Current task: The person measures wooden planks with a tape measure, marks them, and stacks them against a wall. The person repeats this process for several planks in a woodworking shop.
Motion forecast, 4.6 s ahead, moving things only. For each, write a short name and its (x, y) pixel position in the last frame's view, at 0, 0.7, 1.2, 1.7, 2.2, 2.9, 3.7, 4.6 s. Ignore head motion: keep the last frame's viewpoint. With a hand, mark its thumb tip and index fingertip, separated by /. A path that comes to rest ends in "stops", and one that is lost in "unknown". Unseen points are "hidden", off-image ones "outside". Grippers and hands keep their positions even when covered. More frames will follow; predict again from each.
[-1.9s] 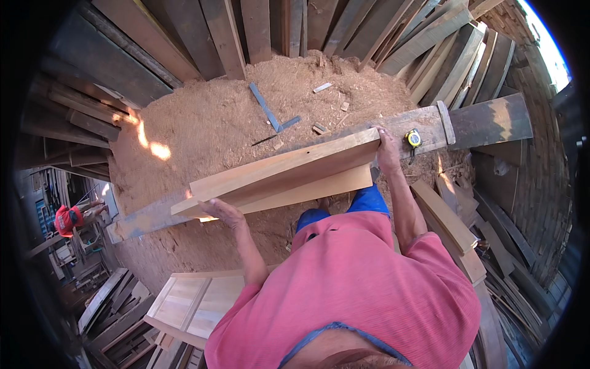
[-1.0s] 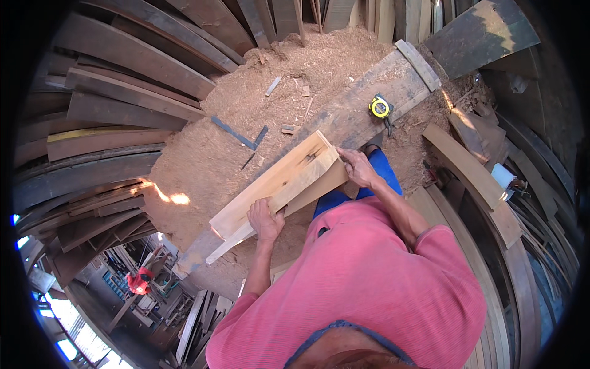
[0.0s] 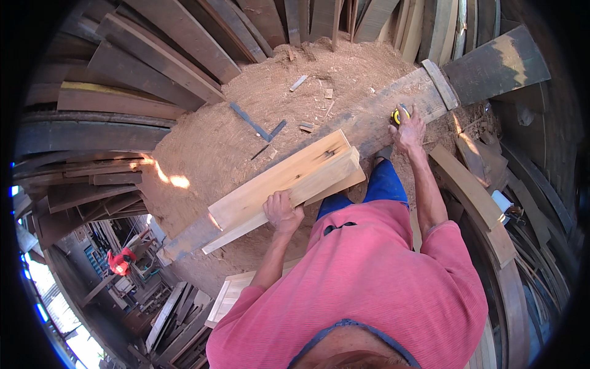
wide pale wooden plank: (288, 196) (270, 180) (285, 179) (280, 183) stops
yellow and black tape measure: (399, 116) (364, 152) (370, 173) (339, 183) (299, 213) (281, 190) (370, 154) (370, 153)
left hand: (298, 205)/(290, 191) (286, 150)/(271, 149) (303, 142)/(295, 140) (323, 197)/(314, 182) (288, 208)/(289, 207) (299, 207)/(283, 196) (296, 214)/(280, 201) (297, 213)/(280, 199)
right hand: (399, 125)/(401, 106) (365, 161)/(365, 142) (367, 178)/(368, 163) (339, 171)/(339, 166) (305, 217)/(298, 201) (284, 193)/(281, 182) (377, 157)/(368, 146) (378, 157)/(369, 143)

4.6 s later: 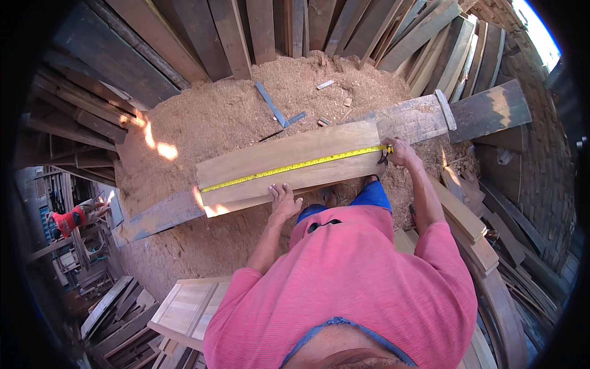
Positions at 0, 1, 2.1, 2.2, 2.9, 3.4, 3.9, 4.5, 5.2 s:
wide pale wooden plank: (291, 166) (291, 166) (291, 166) (291, 166) (294, 166) (285, 166) (285, 165) (287, 164) (308, 157)
yellow and black tape measure: (388, 149) (372, 164) (419, 122) stops
left hand: (300, 200)/(283, 184) (306, 196)/(296, 177) (349, 177)/(322, 171) (349, 177)/(321, 172) (349, 183)/(322, 167) (297, 174)/(302, 177) (296, 199)/(299, 208) (281, 163)/(272, 151) (283, 153)/(273, 142)
right hand: (391, 156)/(384, 144) (370, 172)/(365, 162) (415, 124)/(420, 111) (415, 125)/(420, 111) (379, 134)/(382, 129) (374, 136)/(377, 142) (374, 135)/(381, 141) (381, 155)/(381, 164) (377, 160)/(377, 166)

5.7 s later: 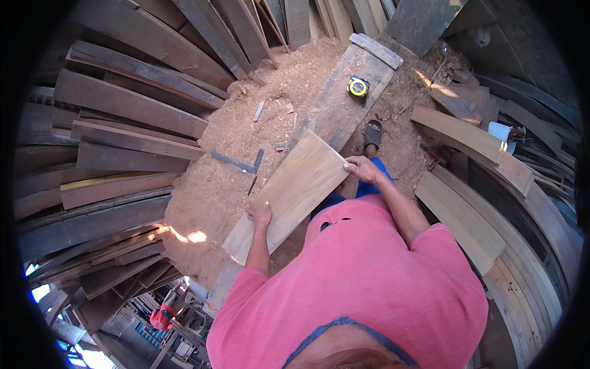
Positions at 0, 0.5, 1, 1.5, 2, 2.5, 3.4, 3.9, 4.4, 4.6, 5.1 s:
wide pale wooden plank: (289, 194) (292, 196) (292, 196) (292, 196) (292, 196) (292, 196) (292, 196) (292, 196) (292, 196) (273, 222) (284, 238)
left hand: (271, 201)/(247, 200) (312, 176)/(275, 187) unknown
right hand: (345, 165)/(343, 164) (372, 170)/(374, 170) (385, 168)/(388, 167) (365, 167)/(367, 167) (375, 176)/(375, 177) (391, 198)/(392, 200) (385, 201)/(385, 204) (388, 205)/(388, 204) (369, 163)/(374, 156) (337, 141)/(346, 133) (361, 185)/(368, 183)

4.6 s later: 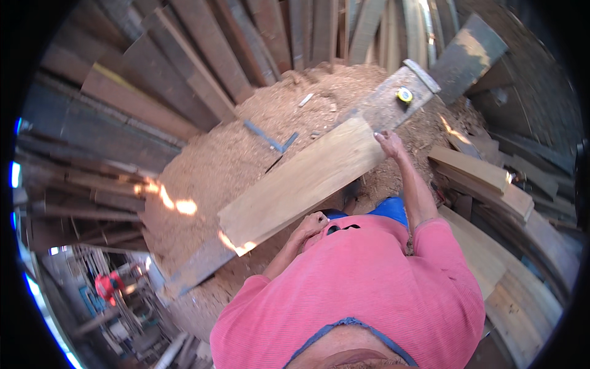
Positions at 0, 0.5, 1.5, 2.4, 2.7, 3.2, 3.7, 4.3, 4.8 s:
wide pale wooden plank: (303, 181) (300, 211) (324, 166) (541, 219) (537, 243) (497, 237) (482, 246) (485, 239) (481, 230)
narrower pale wooden plank: (475, 254) (475, 254) (475, 254) (475, 254) (475, 254) (475, 254) (475, 254) (475, 254) (463, 256)
left hand: (328, 220)/(324, 220) (274, 230)/(286, 222) (300, 184)/(304, 174) (469, 202)/(473, 184) (506, 218)/(503, 204) (485, 217)/(490, 208) (486, 226)/(490, 220) (492, 217)/(492, 212) (490, 209)/(490, 205)
right hand: (375, 136)/(383, 135) (388, 180)/(391, 185) (417, 205)/(424, 207) (518, 242)/(524, 226) (503, 252)/(512, 247) (467, 242)/(473, 244) (460, 241)/(460, 249) (473, 283)/(479, 293) (477, 285)/(485, 294)

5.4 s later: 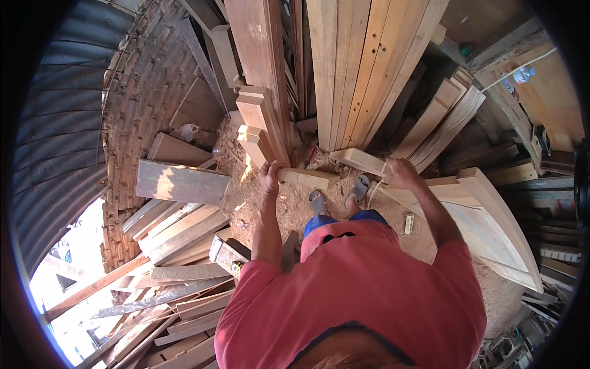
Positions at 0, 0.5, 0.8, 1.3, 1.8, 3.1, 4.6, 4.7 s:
wide pale wooden plank: (306, 178) (309, 167) (320, 146) (330, 127) stops
narrower pale wooden plank: (360, 161) (381, 166) (388, 177) (385, 173) (385, 168) (308, 186) (335, 145) (335, 145)
left hand: (276, 161)/(278, 164) (278, 147)/(280, 153) (292, 113)/(289, 122) (345, 145)/(335, 128) (382, 176)/(375, 155) (302, 191)/(295, 175) (303, 216)/(299, 208) (304, 217)/(300, 208)
right hand: (387, 179)/(389, 165) (410, 186)/(411, 170) (418, 202)/(419, 187) (407, 194)/(409, 179) (408, 185)/(410, 171) (326, 201)/(328, 184) (377, 234)/(381, 230) (377, 236)/(380, 231)

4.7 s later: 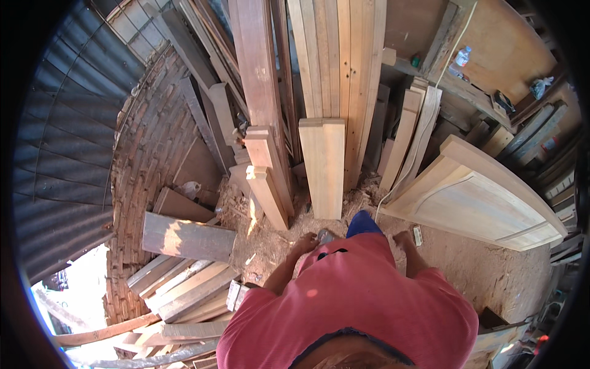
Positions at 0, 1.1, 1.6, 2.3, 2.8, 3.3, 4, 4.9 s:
left hand: (319, 240)/(314, 235) (376, 246)/(368, 247) (432, 263)/(428, 259) (479, 186)/(487, 171) (470, 164)/(471, 145) (469, 165)/(468, 145) (495, 162)/(490, 142) (499, 165)/(494, 152)
right hand: (392, 246)/(394, 242) (400, 276)/(401, 277) (417, 291)/(414, 294) (436, 269)/(435, 269) (450, 293)/(446, 295) (485, 273)/(482, 273) (532, 204)/(531, 202) (504, 142)/(505, 134)

